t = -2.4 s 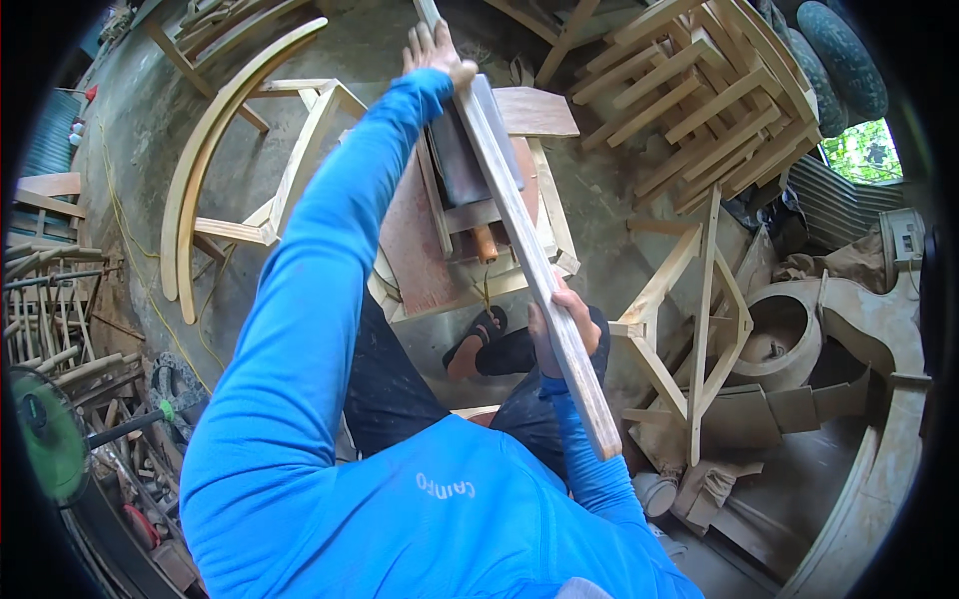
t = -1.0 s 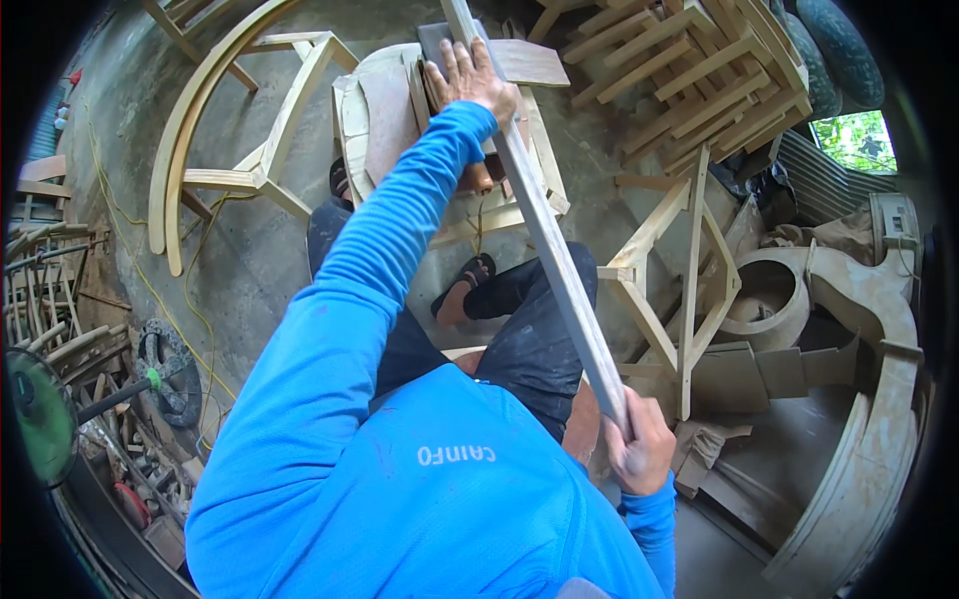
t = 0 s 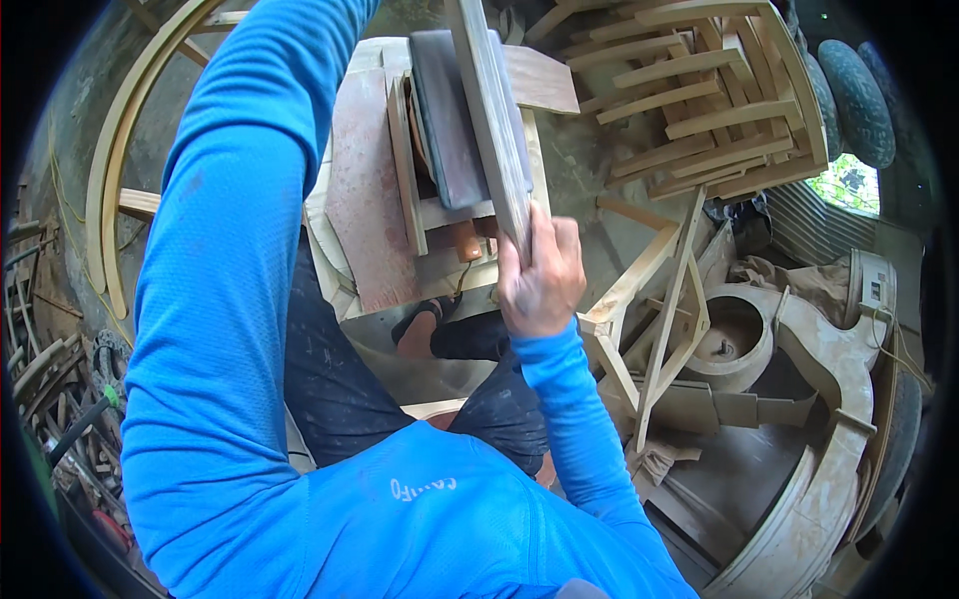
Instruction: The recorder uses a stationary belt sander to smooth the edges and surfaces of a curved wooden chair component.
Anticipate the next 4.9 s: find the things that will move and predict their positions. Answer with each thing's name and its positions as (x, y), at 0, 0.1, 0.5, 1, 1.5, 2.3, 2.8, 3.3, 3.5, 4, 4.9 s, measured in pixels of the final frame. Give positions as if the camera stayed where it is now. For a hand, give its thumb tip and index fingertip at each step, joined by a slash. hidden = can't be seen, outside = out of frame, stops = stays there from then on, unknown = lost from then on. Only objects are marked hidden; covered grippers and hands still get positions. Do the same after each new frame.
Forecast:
curved wooden chair rail: (479, 67) (469, 49) (501, 181) (524, 291) (471, 62) outside (499, 207) (461, 64) (459, 15) outside (577, 392)
left hand: outside outside (478, 43)/outside (515, 176)/(482, 100) outside outside (495, 107)/(437, 48) outside outside outside (558, 264)/(523, 186)
right hand: (510, 242)/(533, 204) (505, 209)/(528, 172) (546, 377)/(567, 342) (574, 468)/(589, 445) (499, 244)/(523, 204) (462, 111)/(488, 77) (535, 387)/(556, 354) (495, 228)/(521, 189) (481, 134)/(505, 97) (468, 114)/(497, 74) (640, 575)/(664, 553)

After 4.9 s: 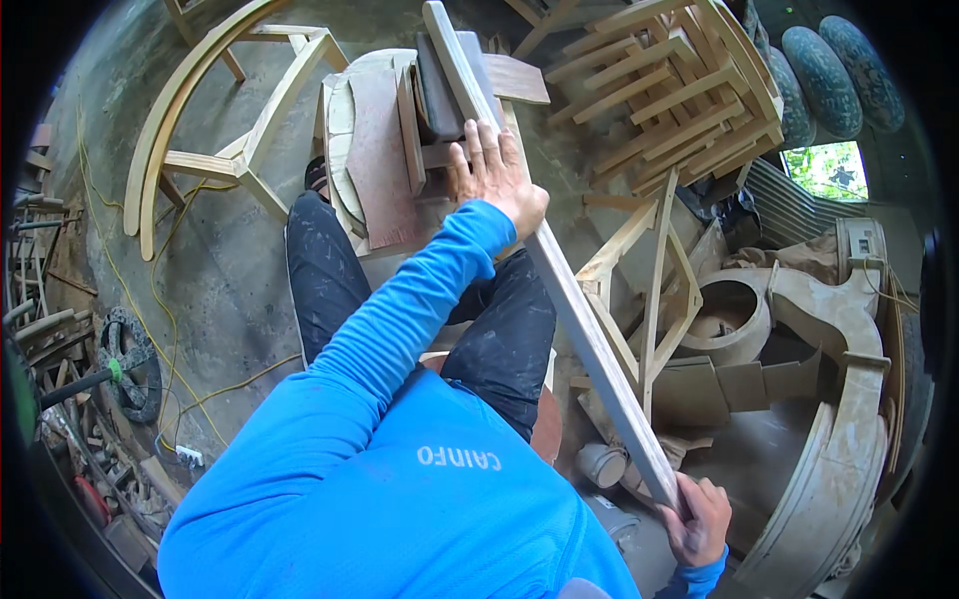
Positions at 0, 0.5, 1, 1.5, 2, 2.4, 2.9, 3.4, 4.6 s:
curved wooden chair rail: (551, 270) (503, 160) (454, 30) (489, 141) (483, 151) (421, 30) (494, 234) (813, 169) (684, 376)
left hand: (529, 183)/(497, 127) (468, 45)/(448, 4) outside (473, 95)/(457, 42) (486, 193)/(471, 129) (409, 215)/(392, 166) (510, 218)/(510, 220) (697, 237)/(719, 172) (569, 333)/(549, 300)
right hand: (657, 511)/(680, 478) (575, 332)/(590, 299) (495, 129)/(505, 96) (573, 337)/(580, 298) (567, 323)/(574, 293) (498, 134)/(507, 115) (577, 413)/(590, 386) (689, 407)/(732, 313) (832, 441)/(823, 436)

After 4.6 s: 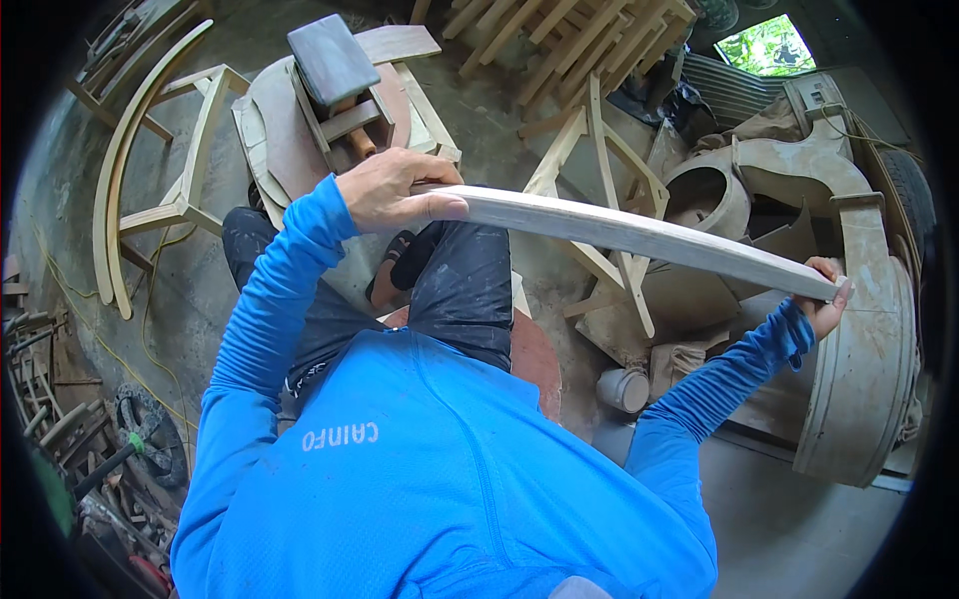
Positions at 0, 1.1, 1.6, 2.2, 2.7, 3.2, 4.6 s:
curved wooden chair rail: (637, 235) (513, 181) (416, 140) (415, 124) (551, 223) (556, 196) (417, 129)
left hand: (464, 211)/(449, 196) (397, 84)/(387, 64) (332, 16)/outside (334, 19)/outside (456, 150)/(437, 114) (439, 96)/(467, 75) (396, 69)/(379, 64)
right hand: (849, 280)/(837, 277) (730, 383)/(751, 363) (490, 253)/(508, 236) (474, 214)/(493, 193) (726, 400)/(753, 362) (653, 344)/(646, 316) (470, 241)/(486, 191)

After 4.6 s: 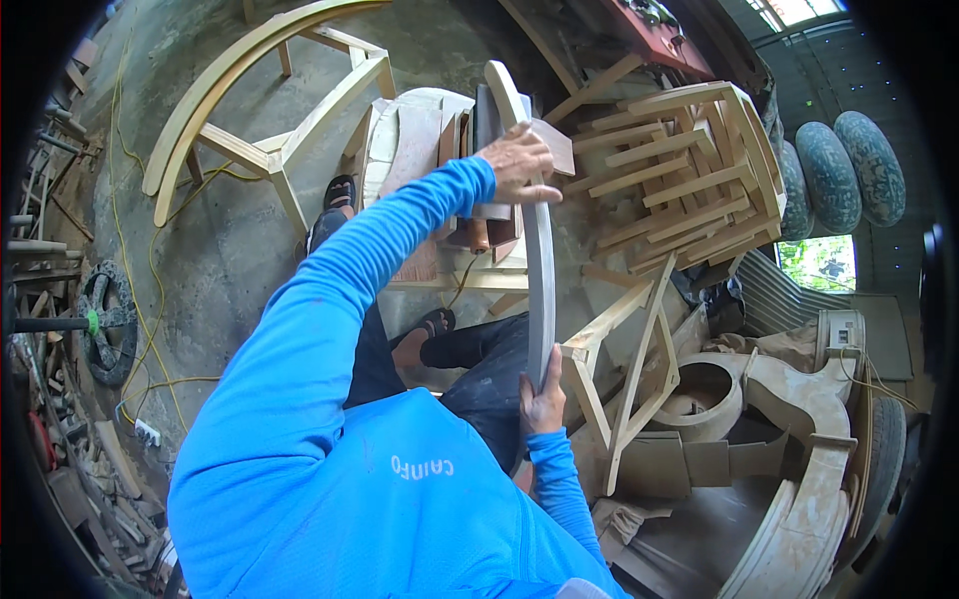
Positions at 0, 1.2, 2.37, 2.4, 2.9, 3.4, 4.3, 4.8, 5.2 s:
curved wooden chair rail: (541, 262) (559, 293) (587, 267) (581, 268) (698, 289) (726, 213) (707, 284) (704, 222) (671, 95)
left hand: (558, 202)/(541, 179) (573, 216)/(557, 189) (582, 163)/(564, 151) (578, 165)/(561, 151) (601, 224)/(605, 196) (615, 174)/(609, 152) (612, 225)/(639, 202) (586, 173)/(585, 150) (618, 143)/(598, 122)
right hand: (527, 375)/(564, 344) (539, 412)/(576, 384) (585, 404)/(617, 370) (574, 396)/(605, 365) (774, 479)/(789, 419) (854, 428)/(868, 328) (801, 431)/(799, 342) (743, 237)/(757, 218) (750, 7)/(742, 13)

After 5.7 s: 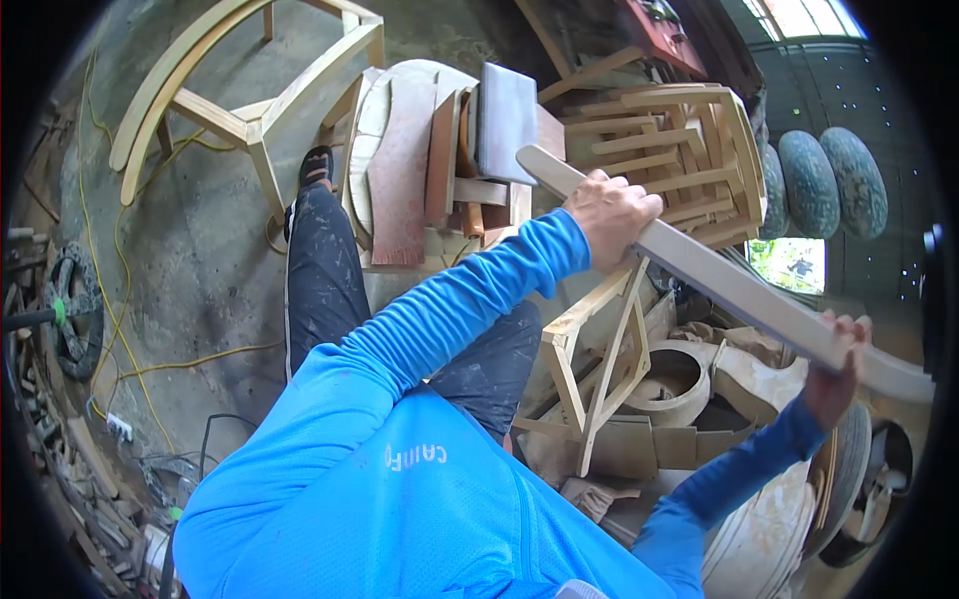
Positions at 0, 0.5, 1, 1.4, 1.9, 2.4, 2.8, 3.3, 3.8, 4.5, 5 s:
curved wooden chair rail: (719, 280) (671, 293) (666, 315) (714, 330) (726, 324) (681, 328) (633, 324) (554, 314) (563, 269) (551, 226) (554, 319)
left hand: (632, 241)/(644, 213) (578, 232)/(594, 217) (567, 206)/(585, 190) (610, 209)/(626, 195) (609, 174)/(618, 149) (594, 200)/(613, 188) (576, 209)/(593, 203) (553, 262)/(568, 258) (584, 201)/(571, 167) (545, 98)/(536, 82) (581, 248)/(578, 208)
right hand: (853, 359)/(856, 322) (740, 344)/(735, 333) (689, 368)/(711, 352) (770, 452)/(791, 435) (731, 465)/(771, 459) (709, 478)/(738, 431) (623, 498)/(679, 460) (514, 481)/(544, 433) (541, 410)/(568, 383) (538, 309)/(564, 282) (546, 460)/(567, 426)

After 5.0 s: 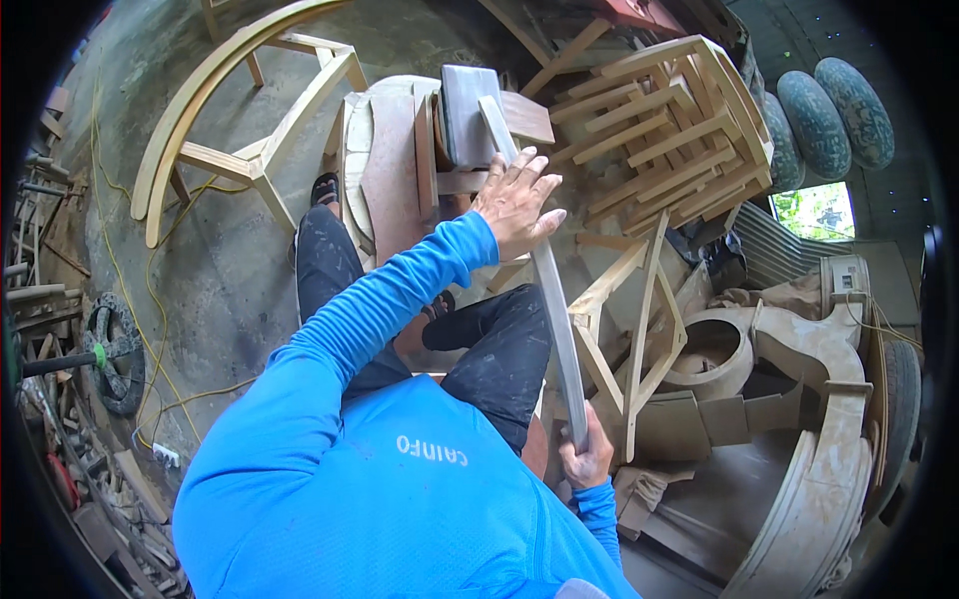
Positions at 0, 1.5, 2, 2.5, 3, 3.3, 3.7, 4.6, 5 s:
curved wooden chair rail: (551, 292) (585, 287) (506, 356) (534, 299) (526, 305) (501, 338) (504, 349) (616, 276) (579, 254)
left hand: (561, 215)/(553, 178) (545, 199)/(532, 149) (446, 200)/(461, 205) (513, 196)/(502, 154) (511, 184)/(509, 160) (455, 168)/(507, 178) (478, 206)/(504, 200) (548, 121)/(532, 81) (531, 138)/(521, 141)
right hand: (571, 442)/(587, 403) (645, 411)/(646, 336) (587, 512)/(586, 463) (568, 442)/(567, 423) (548, 442)/(555, 422) (572, 425)/(576, 419) (566, 437)/(568, 432) (660, 332)/(678, 321) (597, 299)/(618, 293)

